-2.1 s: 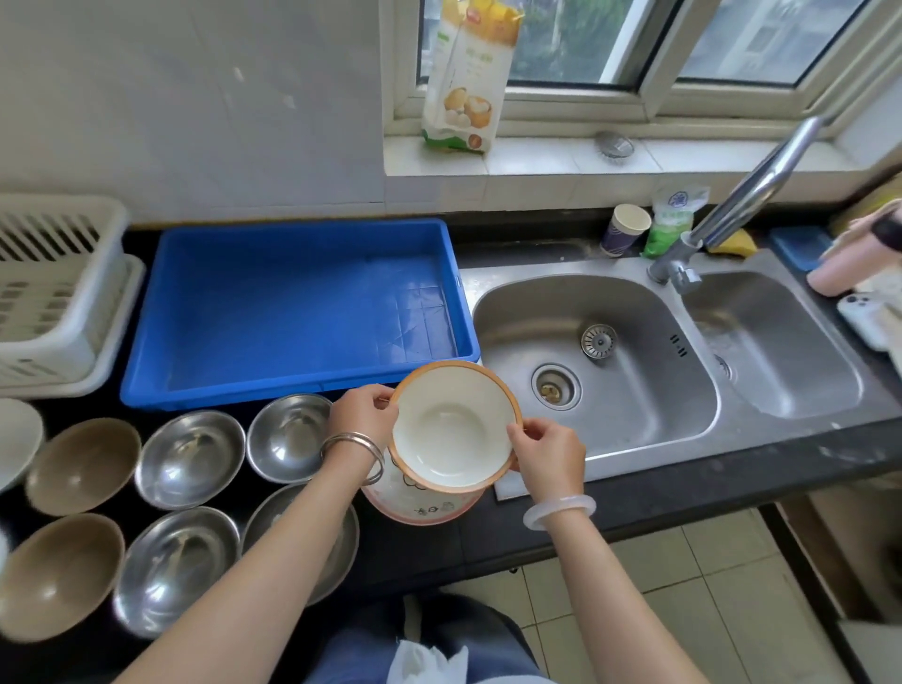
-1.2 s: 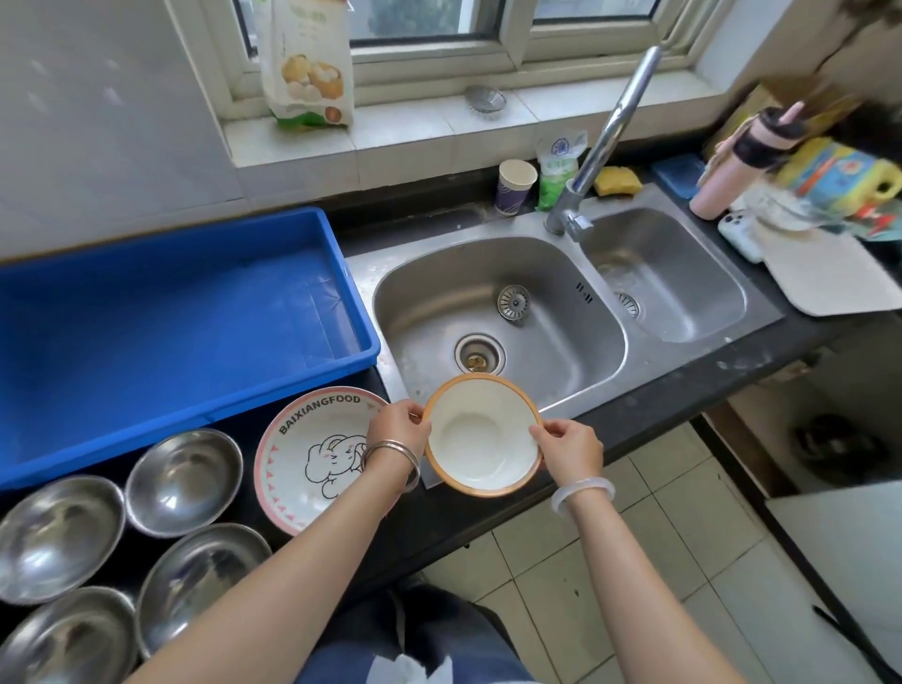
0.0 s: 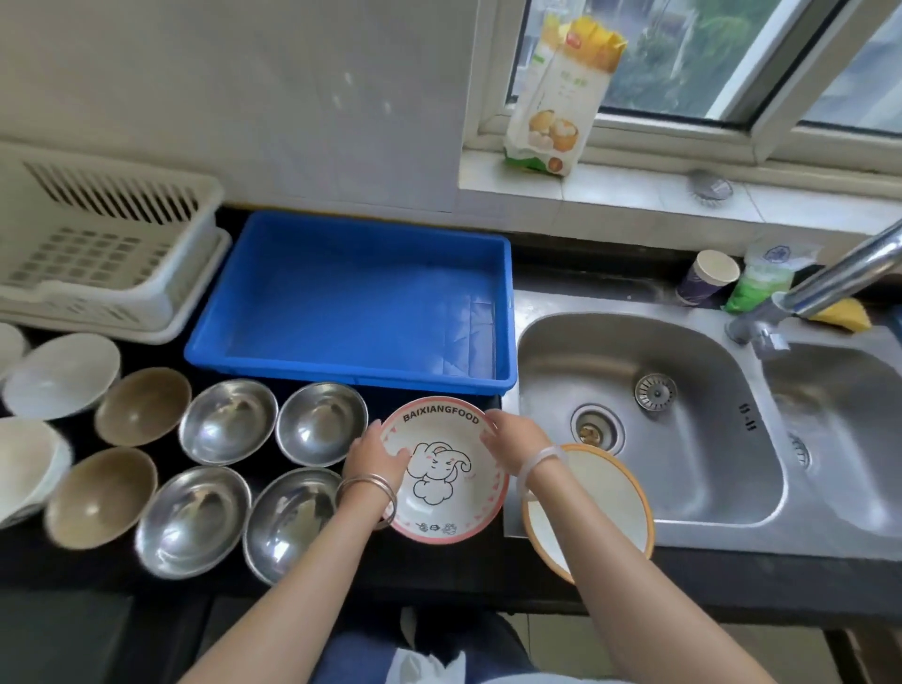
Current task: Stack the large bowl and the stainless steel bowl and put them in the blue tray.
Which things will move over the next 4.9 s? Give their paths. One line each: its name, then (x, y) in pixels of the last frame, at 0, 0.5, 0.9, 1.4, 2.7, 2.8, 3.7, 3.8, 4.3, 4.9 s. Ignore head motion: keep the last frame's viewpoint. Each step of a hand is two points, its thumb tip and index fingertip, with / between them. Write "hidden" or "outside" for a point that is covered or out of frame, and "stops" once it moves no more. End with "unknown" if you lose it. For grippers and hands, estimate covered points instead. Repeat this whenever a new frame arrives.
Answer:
orange-rimmed cream bowl: (592, 511) (592, 511) (592, 511) (592, 511) (592, 511) (592, 511) (592, 511) (592, 511) (584, 515) (494, 398)
large pink-rimmed elephant bowl: (438, 470) (425, 432) (351, 313) (308, 289) (284, 264) (286, 262) (289, 271) stops
left hand: (405, 448)/(387, 429) (360, 404)/(367, 399) (295, 325)/(298, 321) (268, 303)/(275, 287) (258, 297)/(263, 296) (259, 294)/(264, 295) (379, 357)/(382, 350) (427, 385)/(430, 376) (540, 486)/(545, 463) (442, 373)/(445, 372)
right hand: (486, 428)/(483, 430) (488, 397)/(473, 397) (431, 317)/(420, 307) (378, 310)/(381, 300) (336, 288)/(341, 285) (336, 287)/(343, 285) (426, 330)/(412, 330) (478, 368)/(465, 363) (642, 526)/(644, 501) (556, 403)/(554, 394)

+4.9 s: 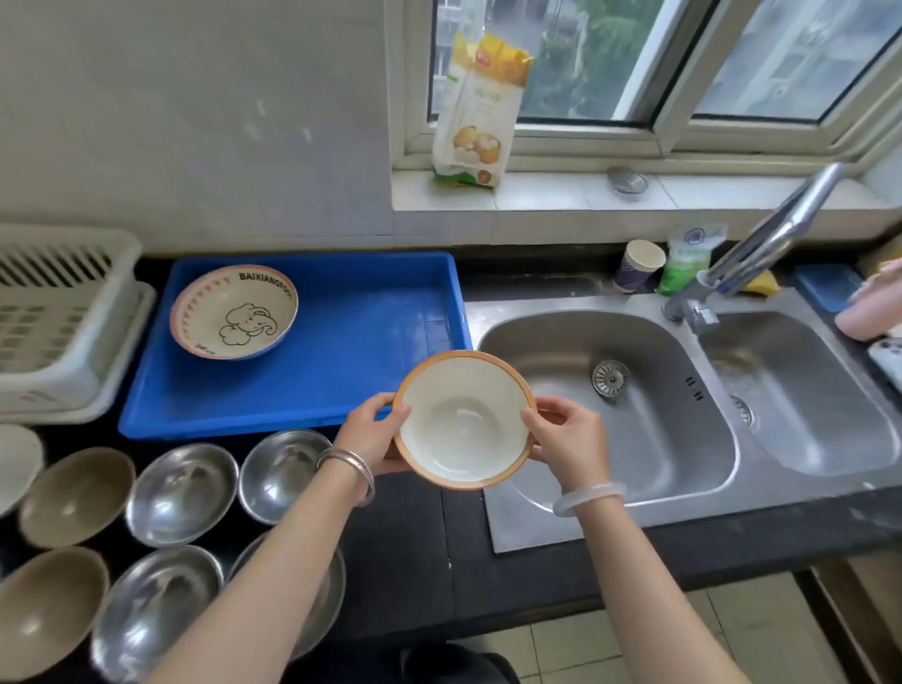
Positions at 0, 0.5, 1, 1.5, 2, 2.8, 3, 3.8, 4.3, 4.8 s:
orange-rimmed cream bowl: (464, 420) (228, 307) (206, 290) (223, 301) (230, 304) stops
stainless steel bowl: (285, 477) (285, 477) (285, 477) (285, 477) (285, 477) (285, 476) (295, 478) (318, 503) (317, 505) (324, 475)
stainless steel bowl: (287, 592) (287, 592) (287, 592) (287, 592) (287, 592) (294, 588) (293, 588) (325, 514) (329, 515) (332, 487)
left hand: (407, 403)/(410, 401) (201, 332)/(200, 323) (174, 317)/(179, 305) (180, 325)/(180, 312) (181, 348)/(178, 341) (236, 556)/(255, 532) (251, 544)/(258, 533) (272, 512)/(275, 495) (274, 512)/(280, 497) (282, 482)/(287, 465)
right hand: (524, 414)/(521, 404) (319, 302)/(312, 301) (281, 287)/(270, 285) (281, 290)/(280, 289) (275, 292)/(275, 287) (330, 478)/(324, 466) (345, 476)/(334, 465) (370, 484)/(362, 483) (369, 487)/(373, 477) (376, 463)/(376, 455)

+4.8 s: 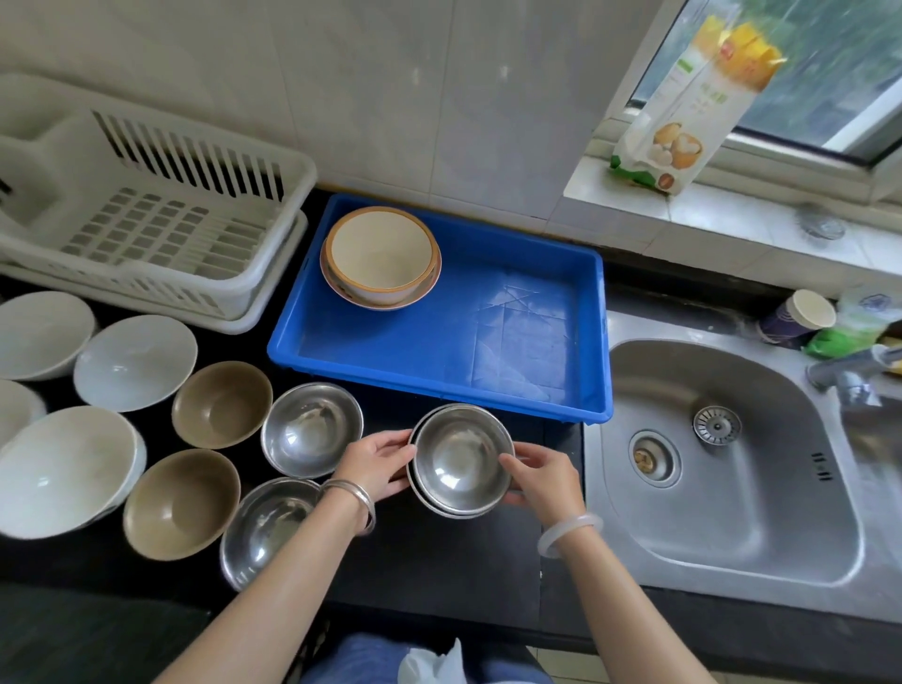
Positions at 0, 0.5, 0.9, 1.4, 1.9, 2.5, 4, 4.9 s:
stainless steel bowl: (462, 458) (505, 321) (490, 298) (484, 274) (481, 265) (482, 273) stops
stainless steel bowl: (457, 468) (499, 331) (487, 309) (481, 284) (477, 274) (482, 280) stops
stainless steel bowl: (311, 430) (311, 430) (311, 430) (311, 430) (311, 430) (311, 430) (288, 539) (349, 440)
stainless steel bowl: (271, 533) (271, 533) (271, 533) (271, 533) (271, 533) (271, 533) (281, 539) (351, 444)
left hand: (412, 449)/(414, 432) (464, 323)/(458, 317) (462, 307)/(452, 296) (457, 290)/(453, 288) (457, 285)/(453, 283) (406, 378)/(400, 363) (231, 579)/(237, 560) (304, 469)/(300, 446)
right hand: (499, 455)/(498, 447) (537, 318)/(537, 318) (522, 297)/(520, 299) (514, 284)/(509, 285) (511, 279)/(505, 280) (468, 351)/(454, 355) (331, 499)/(326, 505) (392, 429)/(384, 420)

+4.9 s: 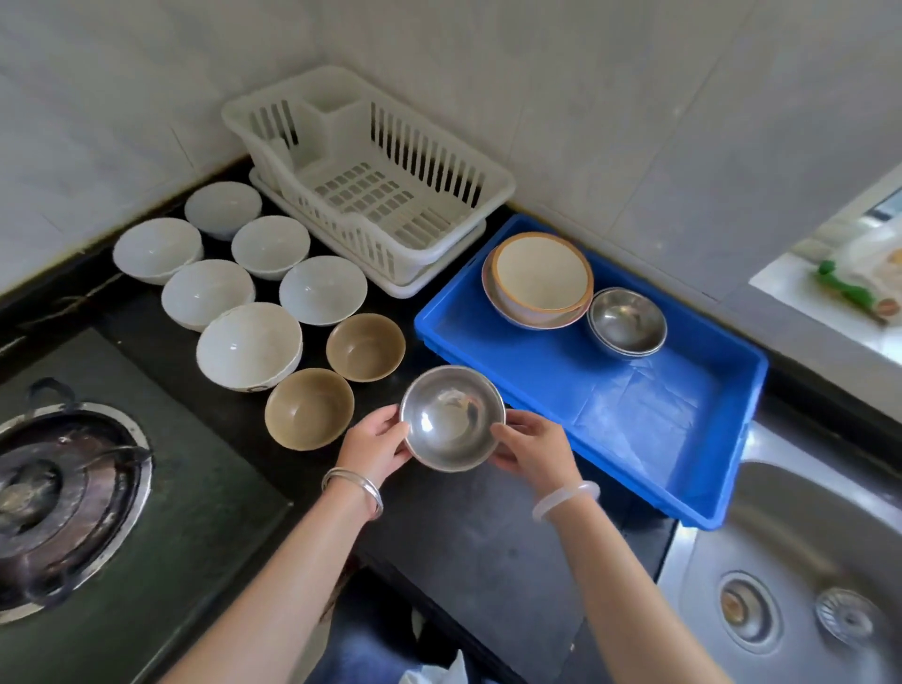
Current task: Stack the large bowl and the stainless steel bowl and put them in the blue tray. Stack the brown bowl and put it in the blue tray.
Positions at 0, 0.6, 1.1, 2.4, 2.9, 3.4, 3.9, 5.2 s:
stainless steel bowl: (452, 417) (645, 321) (639, 311) (633, 315) stops
stainless steel bowl: (451, 423) (635, 329) (630, 322) stops
brown bowl: (365, 347) (365, 347) (365, 347) (365, 347) (367, 347) (360, 339) (309, 402) (537, 350)
brown bowl: (309, 409) (309, 409) (309, 409) (309, 409) (309, 409) (317, 409) (316, 417) (535, 361)
left hand: (409, 423)/(413, 404) (601, 325)/(614, 312) (604, 327)/(608, 319) (478, 365)/(482, 349) (298, 442)/(281, 411) (282, 439)/(272, 413) (263, 422)/(270, 414) (506, 350)/(509, 338)
right hand: (491, 428)/(487, 416) (674, 347)/(668, 339) (672, 324)/(660, 328) (552, 367)/(535, 369) (393, 362)/(402, 351) (397, 355)/(388, 346) (351, 392)/(346, 387) (572, 379)/(568, 363)

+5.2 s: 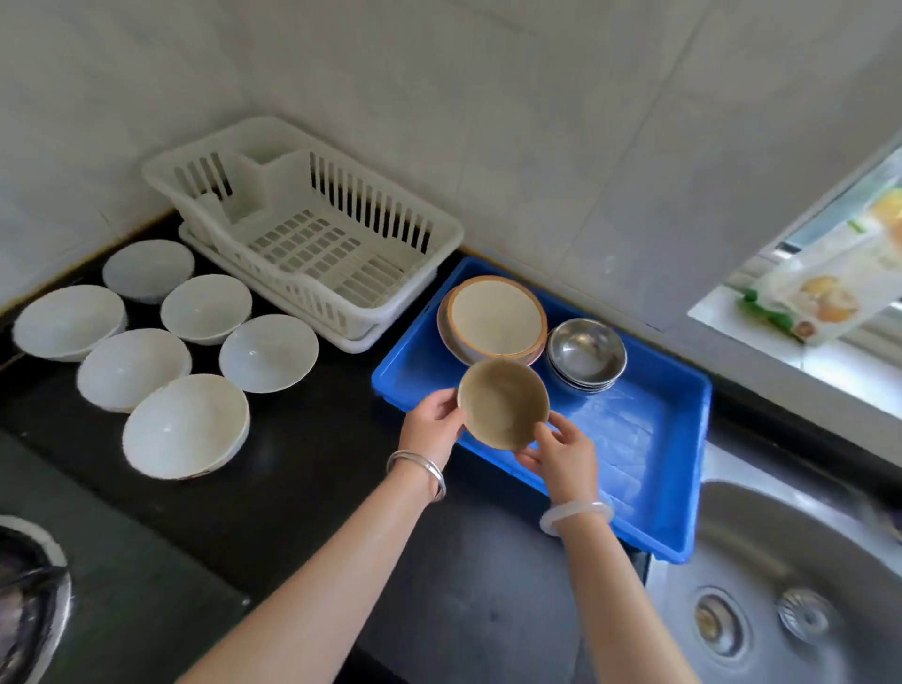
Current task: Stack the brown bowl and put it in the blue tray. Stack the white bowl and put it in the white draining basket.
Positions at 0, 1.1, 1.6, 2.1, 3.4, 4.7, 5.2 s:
brown bowl: (502, 403) (650, 402) (651, 390) stops
brown bowl: (500, 412) (642, 410) (645, 398) stops
white ceramic bowl: (268, 353) (268, 353) (268, 353) (268, 353) (283, 353) (206, 421) (208, 422)
left hand: (471, 407)/(473, 394) (627, 414)/(631, 402) (629, 410)/(629, 396) (604, 414)/(599, 403) (158, 471)/(140, 443) (151, 461)/(142, 437) (148, 459)/(149, 435)
right hand: (539, 429)/(533, 412) (660, 439)/(659, 430) (668, 422)/(659, 412) (667, 439)/(657, 428) (311, 379)/(300, 368) (241, 411)/(243, 404) (238, 425)/(231, 406)

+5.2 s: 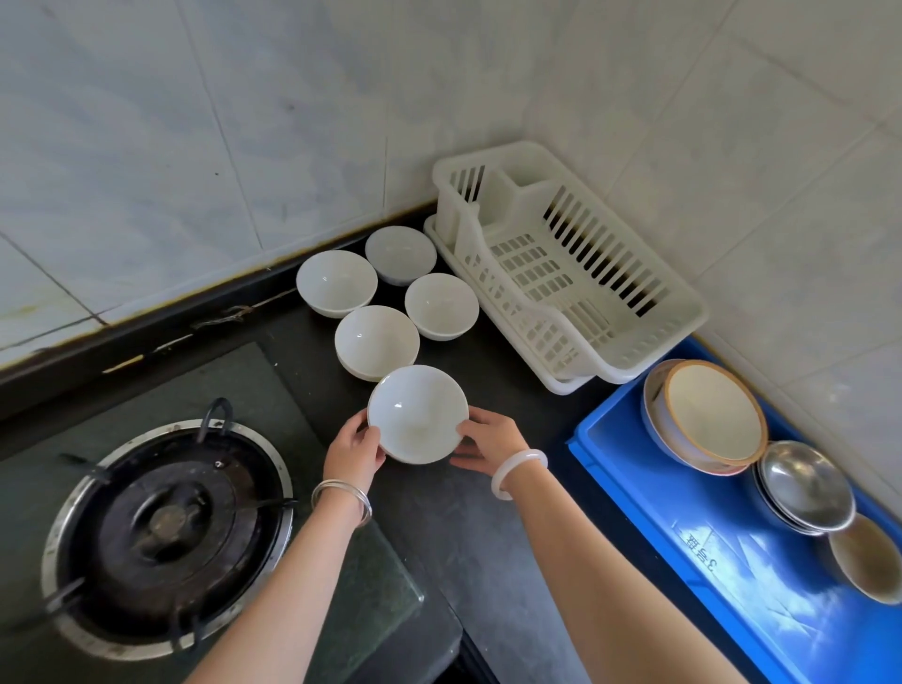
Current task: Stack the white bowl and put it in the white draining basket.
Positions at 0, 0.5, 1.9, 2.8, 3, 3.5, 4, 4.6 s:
white ceramic bowl: (419, 413) (456, 369) (544, 230) stops
white bowl with black markings: (417, 420) (454, 377) (540, 248) stops
white ceramic bowl: (441, 306) (441, 306) (441, 306) (441, 306) (441, 306) (442, 306) (442, 296) (379, 331)
left hand: (375, 432)/(374, 408) (406, 381)/(408, 358) (508, 234)/(509, 235) (512, 218)/(507, 215) (479, 247)/(472, 238) (355, 358)/(327, 333) (352, 363)/(336, 341) (326, 346)/(339, 344)
right hand: (457, 431)/(449, 409) (495, 388)/(489, 366) (568, 252)/(562, 250) (578, 214)/(563, 216) (520, 246)/(504, 251) (465, 323)/(465, 331) (468, 324)/(457, 314) (418, 329)/(409, 330)

